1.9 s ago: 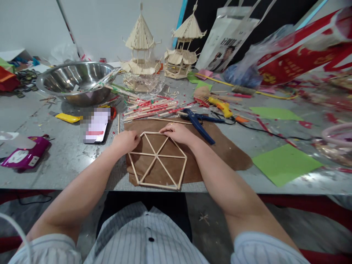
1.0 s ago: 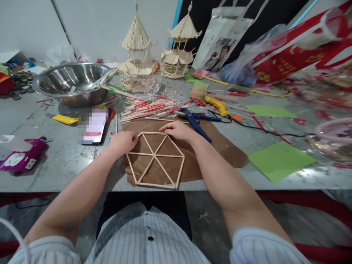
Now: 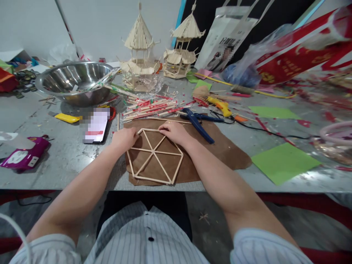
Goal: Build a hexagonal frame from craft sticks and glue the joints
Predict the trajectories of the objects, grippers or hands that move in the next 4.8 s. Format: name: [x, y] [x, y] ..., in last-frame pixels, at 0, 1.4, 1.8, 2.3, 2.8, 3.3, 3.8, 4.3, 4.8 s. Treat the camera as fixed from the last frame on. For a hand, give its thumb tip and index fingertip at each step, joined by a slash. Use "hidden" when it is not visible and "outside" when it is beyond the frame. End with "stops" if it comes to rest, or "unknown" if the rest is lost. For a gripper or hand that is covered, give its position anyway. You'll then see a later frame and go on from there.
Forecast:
short wooden stick: [153, 131] [154, 133] [152, 137] [150, 139] stops
right hand: [161, 131]/[158, 131] [157, 137]/[154, 134] [155, 140]/[150, 134] [152, 142]/[147, 136] [153, 142]/[146, 136] [150, 143]/[146, 137] stops

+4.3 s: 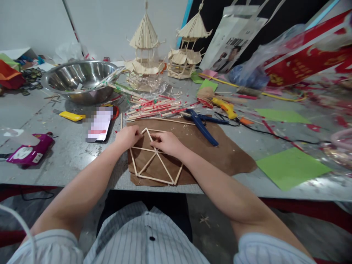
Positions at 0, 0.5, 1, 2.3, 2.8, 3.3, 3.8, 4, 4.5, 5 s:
short wooden stick: [142, 133] [142, 133] [142, 132] [136, 127] [136, 130] [137, 130] [133, 127] [132, 122] [148, 129] [135, 121]
short wooden stick: [152, 139] [152, 139] [155, 136] [159, 130] stops
long wooden stick: [173, 121] [173, 121] [173, 121] [173, 121] [173, 121] [173, 121] [170, 118] [164, 111] [158, 126] [138, 102]
left hand: [142, 136]/[137, 136] [142, 136]/[137, 135] [142, 133]/[138, 134] [138, 126]/[135, 129] [139, 130]/[137, 132] [139, 129]/[137, 132] [135, 123]/[134, 125] [135, 122]/[133, 123] [145, 133]/[147, 133] [138, 125]/[138, 124]
right hand: [151, 144]/[148, 137] [151, 143]/[148, 136] [155, 139]/[151, 132] [225, 109]/[231, 110] unknown

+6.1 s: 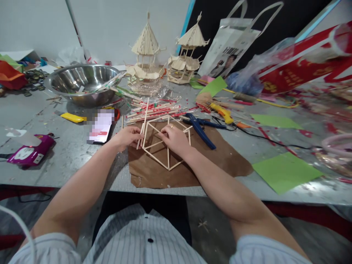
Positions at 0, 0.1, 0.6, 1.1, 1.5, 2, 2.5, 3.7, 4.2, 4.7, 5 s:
hexagonal wooden stick frame: [168, 142] [168, 142] [170, 141] [170, 141] [170, 141] [168, 142] [168, 143] [168, 142] [159, 135] [156, 134] [153, 132]
short wooden stick: [140, 136] [140, 137] [142, 137] [142, 138] [141, 137] [143, 134] [143, 135] [144, 136] [135, 128] [132, 129] [129, 126]
long wooden stick: [145, 122] [146, 122] [147, 121] [147, 122] [147, 124] [160, 114] [160, 114] [160, 114] hidden hidden hidden
left hand: [146, 136]/[143, 136] [147, 137]/[144, 136] [150, 138]/[145, 137] [150, 139]/[146, 138] [147, 139]/[145, 140] [149, 134]/[147, 137] [150, 134]/[149, 137] [149, 134]/[149, 138] [140, 127]/[140, 130] [137, 127]/[136, 130] [134, 125]/[135, 128]
right hand: [159, 133]/[161, 135] [159, 133]/[162, 134] [161, 131]/[163, 133] [161, 131]/[163, 133] [161, 131]/[163, 133] [159, 132]/[161, 134] [159, 132]/[161, 134] [159, 133]/[161, 134] [166, 129]/[165, 130] [173, 129]/[170, 129] [178, 127]/[174, 126]

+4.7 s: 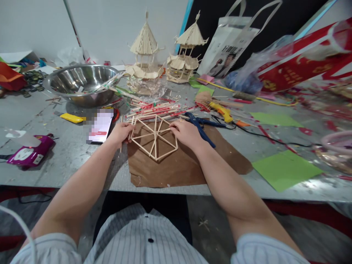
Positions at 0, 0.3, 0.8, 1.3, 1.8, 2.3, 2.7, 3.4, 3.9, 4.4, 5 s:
hexagonal wooden stick frame: [155, 133] [152, 132] [153, 131] [145, 119] [143, 117] [145, 118] stops
short wooden stick: [131, 128] [128, 126] [129, 125] [122, 119] [121, 119] [140, 129] [152, 141] [153, 141] [148, 137] [148, 136] [153, 140]
short wooden stick: [153, 147] [153, 147] [153, 147] [153, 147] [153, 144] [170, 125] [156, 140] [155, 139] [151, 137] [151, 136] [155, 140]
long wooden stick: hidden hidden hidden [181, 112] [172, 127] [181, 147] [181, 147] [181, 147] [181, 148] [183, 144] [168, 126]
left hand: [136, 126]/[136, 130] [133, 125]/[134, 128] [132, 124]/[135, 126] [126, 120]/[128, 121] [126, 119]/[127, 120] [143, 128]/[144, 131] [157, 142]/[159, 143] [156, 144]/[156, 147] [155, 139]/[153, 143] [154, 137]/[153, 141] [157, 143]/[157, 147]
right hand: [172, 128]/[169, 129] [177, 126]/[173, 125] [177, 125]/[171, 120] [185, 113]/[182, 111] [166, 126]/[166, 129] [172, 120]/[170, 125] [156, 134]/[155, 136] [154, 137]/[152, 138] [173, 131]/[176, 132] [177, 130]/[175, 123] [164, 132]/[165, 127]

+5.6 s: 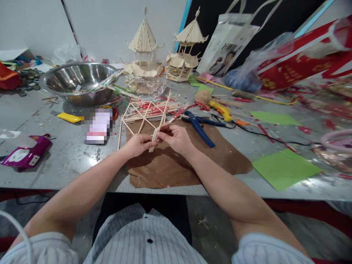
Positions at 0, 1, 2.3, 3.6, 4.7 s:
left hand: [157, 144]/[158, 146] [154, 142]/[152, 145] [153, 136]/[150, 142] [155, 144]/[155, 146] [158, 144]/[157, 147]
right hand: [157, 135]/[157, 132] [155, 135]/[157, 132] [156, 134]/[156, 132] [155, 137]/[153, 136] [153, 140]/[154, 141]

